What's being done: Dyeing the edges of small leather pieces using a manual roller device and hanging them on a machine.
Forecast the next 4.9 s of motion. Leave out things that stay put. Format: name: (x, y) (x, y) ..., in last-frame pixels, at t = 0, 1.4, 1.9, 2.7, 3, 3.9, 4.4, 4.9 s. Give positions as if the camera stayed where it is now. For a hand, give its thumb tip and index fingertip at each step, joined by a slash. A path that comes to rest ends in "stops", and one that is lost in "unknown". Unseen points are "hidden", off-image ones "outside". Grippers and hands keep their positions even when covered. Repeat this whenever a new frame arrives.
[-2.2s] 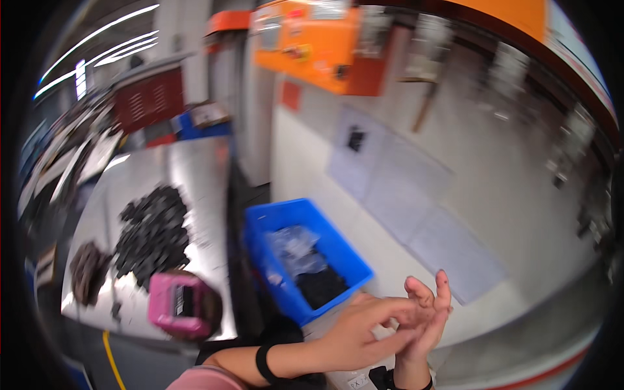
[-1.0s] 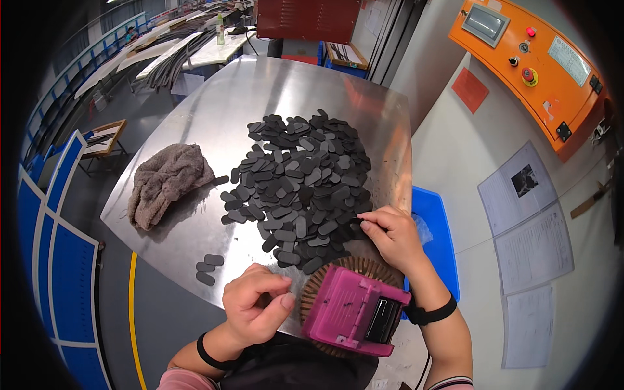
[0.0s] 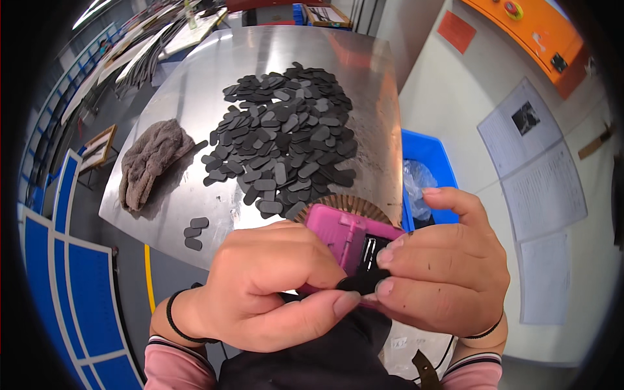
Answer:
black oval leather piece: (363, 283) hidden hidden (376, 331) (372, 332) (397, 293) (389, 275) hidden
left hand: (340, 305)/(327, 291) (357, 282)/(359, 257) (370, 274)/(399, 265) (355, 347)/(376, 321) (355, 349)/(374, 325) (359, 312)/(350, 256) (355, 289)/(338, 237) (339, 276)/(353, 258)
right hand: (379, 285)/(394, 287) (391, 287)/(388, 273) (396, 275)/(405, 266) (395, 345)/(472, 281) (400, 339)/(486, 266) (404, 310)/(464, 223) (399, 284)/(428, 224) (388, 280)/(385, 262)

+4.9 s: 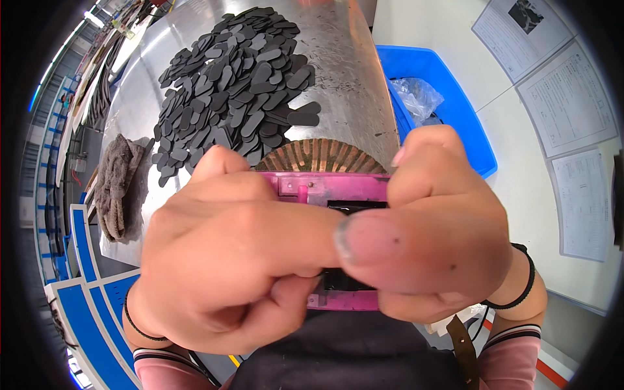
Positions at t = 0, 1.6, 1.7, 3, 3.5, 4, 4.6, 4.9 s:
black oval leather piece: hidden (101, 328) (101, 332) (122, 382) outside hidden hidden hidden
brown rag: (117, 185) (117, 185) (117, 185) (125, 178) (99, 205) (108, 190) stops
left hand: (295, 276)/(296, 255) (115, 348)/(86, 313) (115, 351)/(86, 318) outside/(96, 364) unknown
right hand: (385, 257)/(356, 250) (182, 366)/(164, 347) (165, 347)/(153, 325) (130, 158)/(129, 156) (103, 220)/(99, 206) (314, 371)/(292, 342) (541, 294)/(548, 268) unknown

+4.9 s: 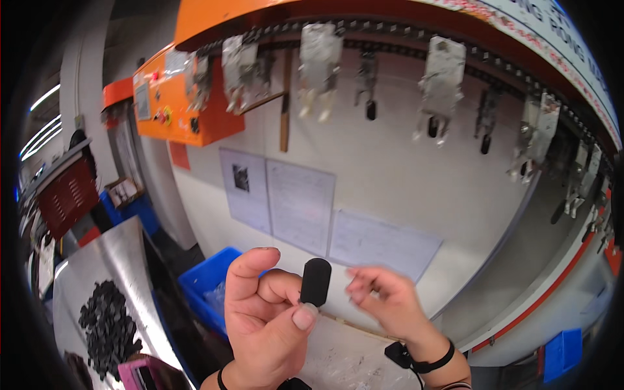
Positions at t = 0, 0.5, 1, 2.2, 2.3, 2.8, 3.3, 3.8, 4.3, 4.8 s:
black oval leather piece: (315, 282) (396, 196) (410, 163) hidden hidden hidden hidden hidden hidden hidden
black oval leather piece: hidden hidden hidden hidden hidden hidden (142, 343) (125, 377) (137, 387) (136, 381)
left hand: (308, 313)/(259, 235) (389, 223)/(357, 156) (405, 186)/(374, 129) outside outside unknown
right hand: (353, 298)/(350, 273) (449, 77)/(421, 77) (458, 72)/(427, 78) (203, 320)/(200, 314) (177, 330)/(174, 321) (154, 341)/(151, 333) (148, 342)/(147, 336) (132, 373)/(123, 370) (146, 388)/(133, 376) (156, 387)/(142, 379)

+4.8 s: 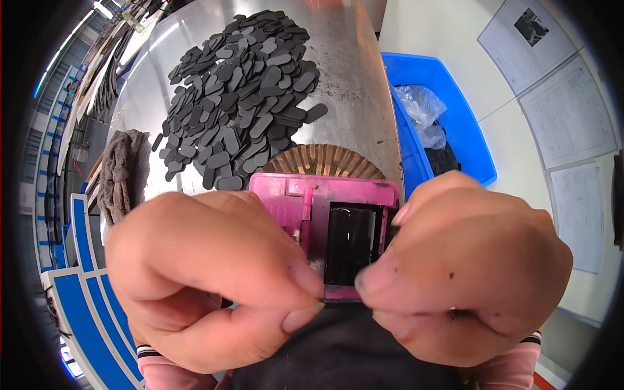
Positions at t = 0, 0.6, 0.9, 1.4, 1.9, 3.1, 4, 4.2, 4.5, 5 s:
black oval leather piece: (341, 301) (323, 318) (312, 327) (292, 344) (295, 348) hidden (401, 314) (480, 338) hidden hidden
left hand: (330, 336)/(269, 287) (335, 260)/(344, 240) (341, 254)/(370, 243) (298, 374)/(276, 338) (306, 363)/(316, 337) (307, 293)/(281, 266) (356, 359)/(333, 208) (418, 370)/(450, 203) unknown
right hand: (386, 303)/(380, 295) (389, 257)/(380, 248) (407, 233)/(414, 215) (364, 352)/(389, 331) (393, 337)/(482, 325) (349, 268)/(355, 267) (488, 288)/(496, 78) (517, 277)/(532, 165) (570, 265)/(584, 227) unknown

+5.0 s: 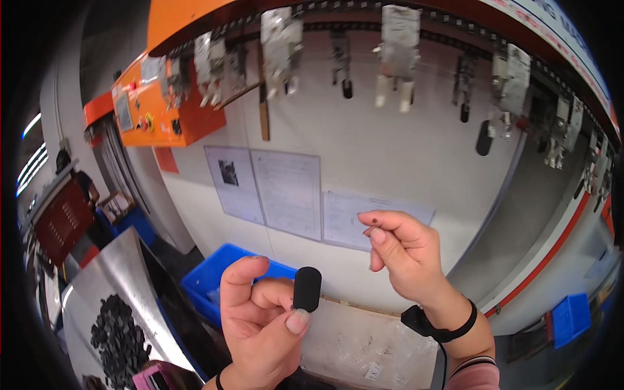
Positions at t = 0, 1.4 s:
black oval leather piece: (306, 290) (390, 128)
left hand: (302, 317)/(254, 246) (386, 150)/(357, 98)
right hand: (374, 238)/(360, 220) (429, 38)/(400, 47)

